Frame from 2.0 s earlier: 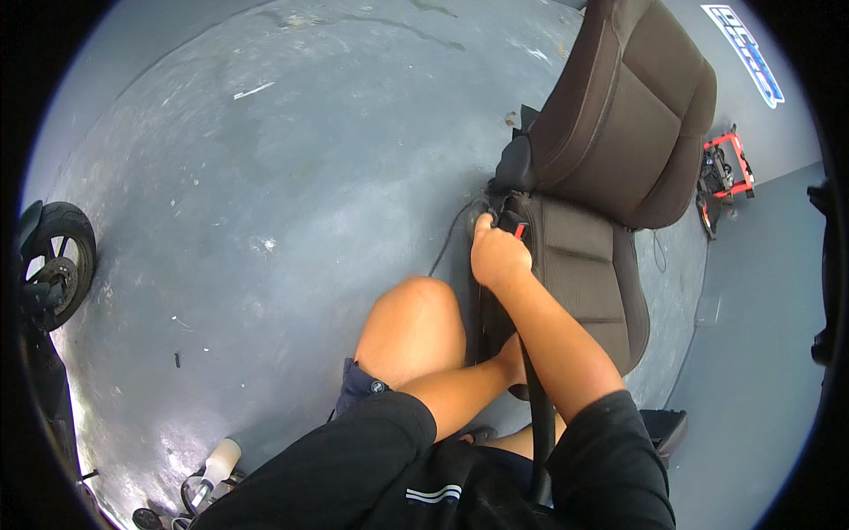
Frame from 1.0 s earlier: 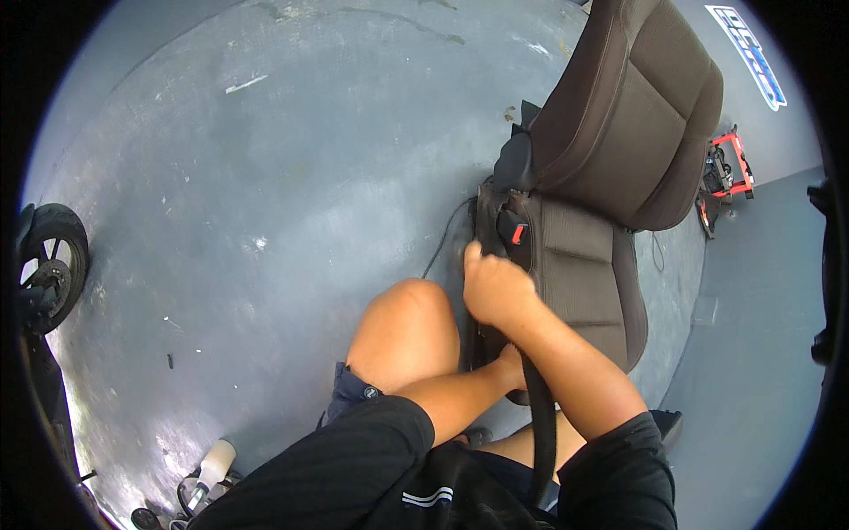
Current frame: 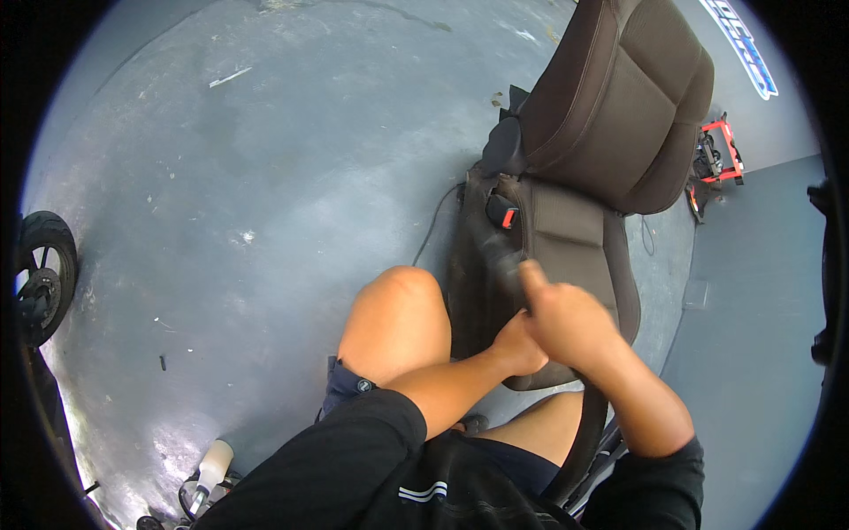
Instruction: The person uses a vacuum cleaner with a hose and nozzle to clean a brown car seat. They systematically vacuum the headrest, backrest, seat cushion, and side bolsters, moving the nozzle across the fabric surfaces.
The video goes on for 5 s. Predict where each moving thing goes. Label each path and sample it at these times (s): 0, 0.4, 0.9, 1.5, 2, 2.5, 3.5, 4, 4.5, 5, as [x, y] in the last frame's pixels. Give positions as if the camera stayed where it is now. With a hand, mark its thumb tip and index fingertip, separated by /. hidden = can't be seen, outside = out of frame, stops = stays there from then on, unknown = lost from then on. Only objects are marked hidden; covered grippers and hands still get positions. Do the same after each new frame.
black vacuum hose with nozzle: [520, 285] [562, 264] [558, 283] [566, 282] [563, 261] [583, 303] [599, 269] [489, 308] [599, 395] [604, 350]
brown fabric car seat: [584, 183] [587, 185] [595, 191] [598, 198] [594, 199] [590, 193] [583, 184] [577, 187] stops
left hand: [551, 350]/[551, 334] [542, 353]/[537, 344] [539, 351]/[550, 328] [536, 354]/[532, 339] [535, 353]/[528, 343] [542, 356]/[532, 344] [552, 359]/[542, 349] [561, 362]/[555, 352] [561, 354]/[560, 335] [552, 365]/[551, 353]
right hand: [533, 314]/[538, 266] [558, 291]/[580, 240] [545, 298]/[576, 261] [551, 291]/[579, 252] [555, 279]/[571, 235] [549, 251]/[552, 215] [556, 236]/[555, 207] [514, 340]/[513, 319] [511, 350]/[506, 324] [514, 291]/[507, 268]

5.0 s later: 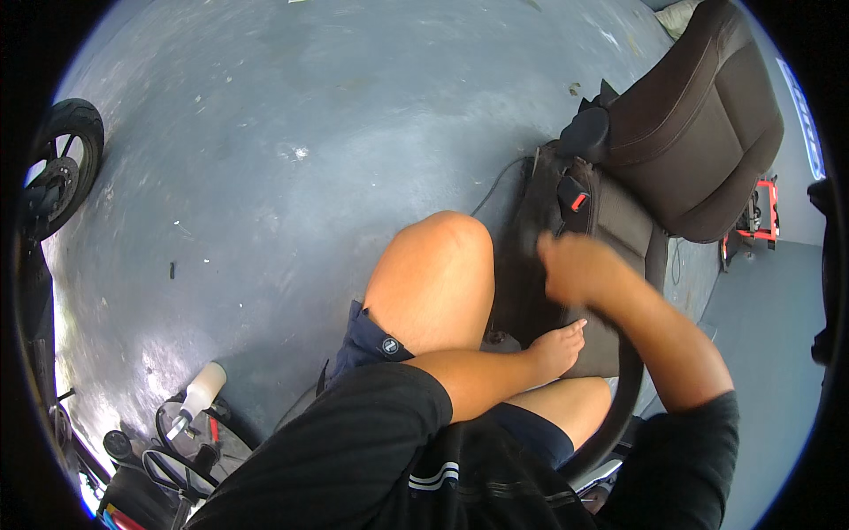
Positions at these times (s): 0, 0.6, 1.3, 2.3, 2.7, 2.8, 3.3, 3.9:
black vacuum hose with nozzle: [629, 360] [656, 400] [650, 296] [608, 330] [529, 354] [544, 345] [657, 319] [635, 310]
left hand: [565, 361]/[567, 349] [564, 360]/[568, 345] [558, 375]/[566, 358] [539, 414]/[555, 406] [558, 440]/[552, 433] [545, 444]/[539, 439] [533, 224]/[510, 226] [537, 212]/[517, 204]
right hand: [561, 277]/[558, 253] [583, 339]/[581, 302] [600, 247]/[608, 221] [558, 275]/[563, 256] [538, 380]/[542, 356] [557, 364]/[567, 336] [630, 392]/[651, 318] [608, 369]/[634, 303]

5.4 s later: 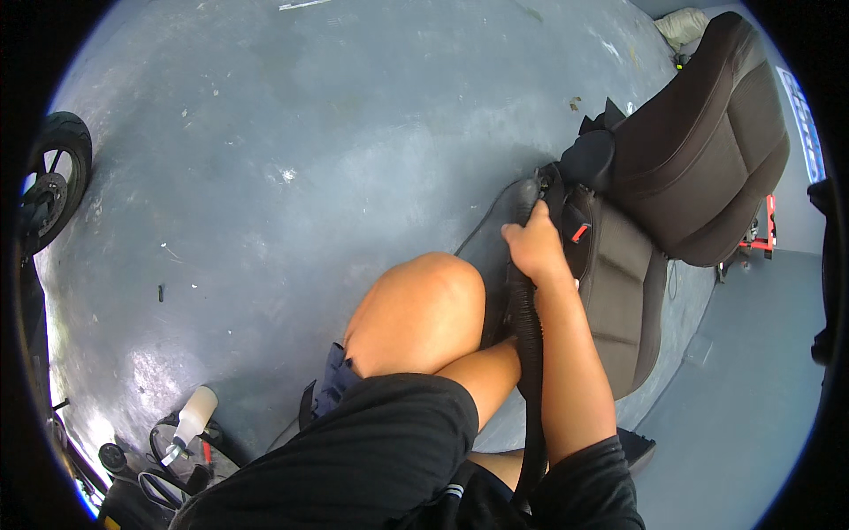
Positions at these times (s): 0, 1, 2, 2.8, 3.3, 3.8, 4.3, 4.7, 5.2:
black vacuum hose with nozzle: [525, 305] [514, 321] [546, 348] [531, 330] [521, 328] [526, 329] [552, 336] [557, 357] [521, 376]
left hand: [560, 309]/[551, 290] [564, 327]/[553, 296] [558, 338]/[556, 308] [561, 351]/[555, 311] [563, 346]/[557, 305] [563, 351]/[558, 309] [561, 350]/[560, 309] [571, 357]/[563, 308] [570, 353]/[561, 306]
right hand: [510, 226]/[536, 209] [498, 250]/[522, 227] [529, 347]/[543, 317] [520, 322]/[551, 292] [511, 309]/[540, 279] [524, 297]/[548, 273] [549, 294]/[555, 279] [541, 313]/[548, 297] [516, 362]/[541, 315]

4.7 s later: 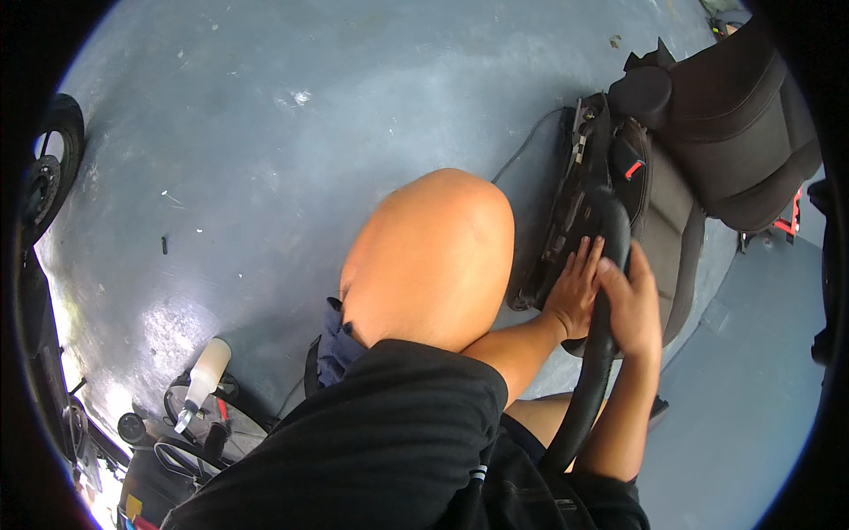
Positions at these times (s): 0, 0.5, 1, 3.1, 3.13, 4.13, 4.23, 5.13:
black vacuum hose with nozzle: [606, 305] [567, 323] [597, 363] [558, 374] [574, 377] [567, 373] [567, 372] [565, 363]
brown fabric car seat: [677, 172] [682, 172] [672, 179] [687, 207] [687, 206] hidden hidden [705, 258]
left hand: [612, 305]/[607, 251] [612, 301]/[608, 248] [613, 324]/[620, 273] [605, 215]/[593, 169] [603, 212]/[594, 167] unknown
right hand: [593, 253]/[599, 236] [562, 306]/[590, 255] [587, 313]/[596, 262] [543, 390]/[568, 360] [553, 394]/[580, 367] [600, 364]/[607, 350] [599, 365]/[603, 352] [588, 357]/[585, 347]

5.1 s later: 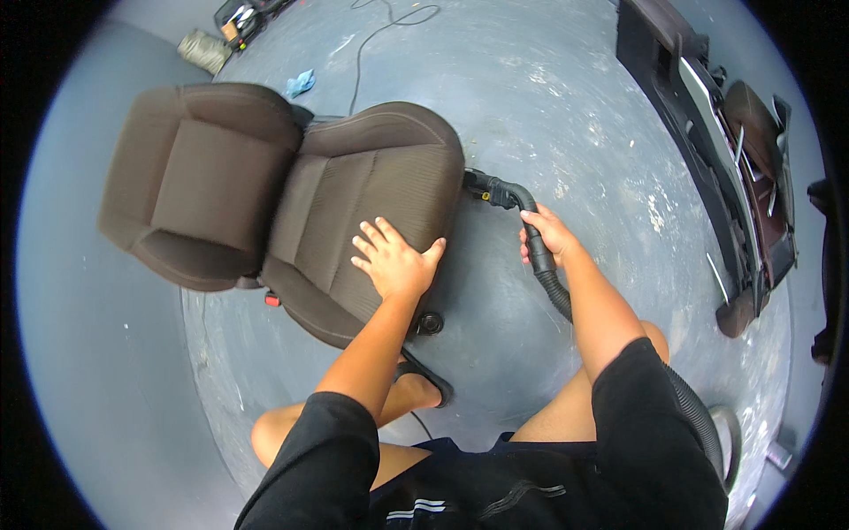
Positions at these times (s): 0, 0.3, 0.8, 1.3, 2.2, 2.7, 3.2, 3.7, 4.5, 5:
black vacuum hose with nozzle: [536, 245] [578, 222] [435, 164] [352, 167] [330, 189] [333, 198] [335, 168] [364, 205] [409, 146] [399, 183]
brown fabric car seat: [279, 205] [269, 216] [262, 216] [262, 212] [267, 213] [264, 204] [266, 208] [266, 216] stops
left hand: [438, 243]/[374, 221] [443, 240]/[381, 218] [411, 256]/[380, 225] [408, 260]/[380, 229] [404, 257]/[376, 227] [403, 258]/[375, 227] [404, 258]/[379, 232] [404, 256]/[374, 228] [415, 253]/[365, 226] [411, 253]/[368, 226]
right hand: [522, 214]/[521, 210] [554, 191]/[562, 166] [388, 119]/[399, 121] [313, 140]/[327, 141] [310, 139]/[321, 147] [313, 155]/[321, 161] [313, 130]/[320, 134] [316, 181]/[326, 171] [355, 155]/[360, 143] [353, 169]/[365, 165]

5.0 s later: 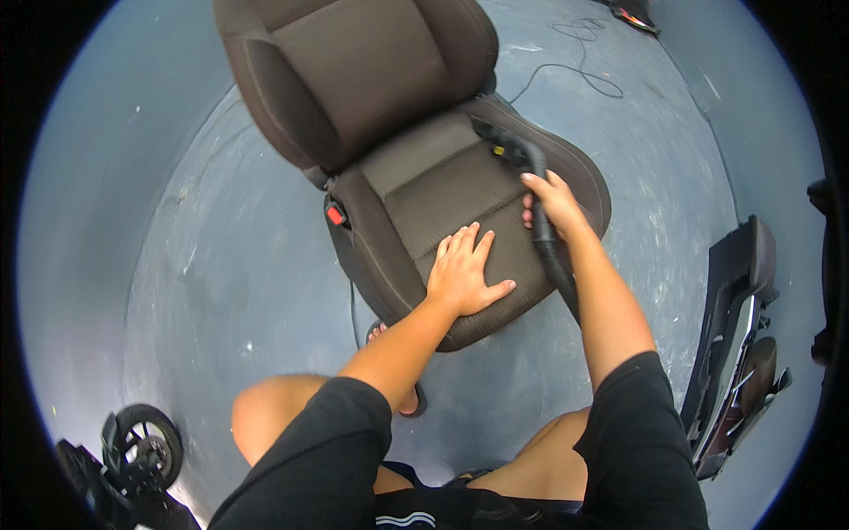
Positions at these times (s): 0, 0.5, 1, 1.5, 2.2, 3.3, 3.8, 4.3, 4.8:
black vacuum hose with nozzle: [541, 223] [534, 289] [627, 444] [616, 485] [647, 401] [587, 330] [624, 402] [565, 289] [582, 316]
brown fabric car seat: [405, 135] [416, 153] [418, 168] [422, 162] [425, 167] [426, 161] [428, 159] [426, 156] [421, 155]
left hand: [510, 286]/[488, 231] [462, 346]/[460, 282] [429, 374]/[429, 313] [531, 359]/[550, 297] [528, 354]/[536, 297] [531, 344]/[534, 296] [517, 270]/[512, 238] [517, 269]/[513, 237] [495, 217]/[485, 183]
right hand: [520, 177]/[525, 180] [528, 247]/[532, 250] [619, 426]/[628, 387] [605, 466]/[621, 432] [623, 381]/[633, 333] [574, 305]/[582, 268] [608, 393]/[631, 324] [548, 254]/[565, 208] [559, 289]/[583, 240]

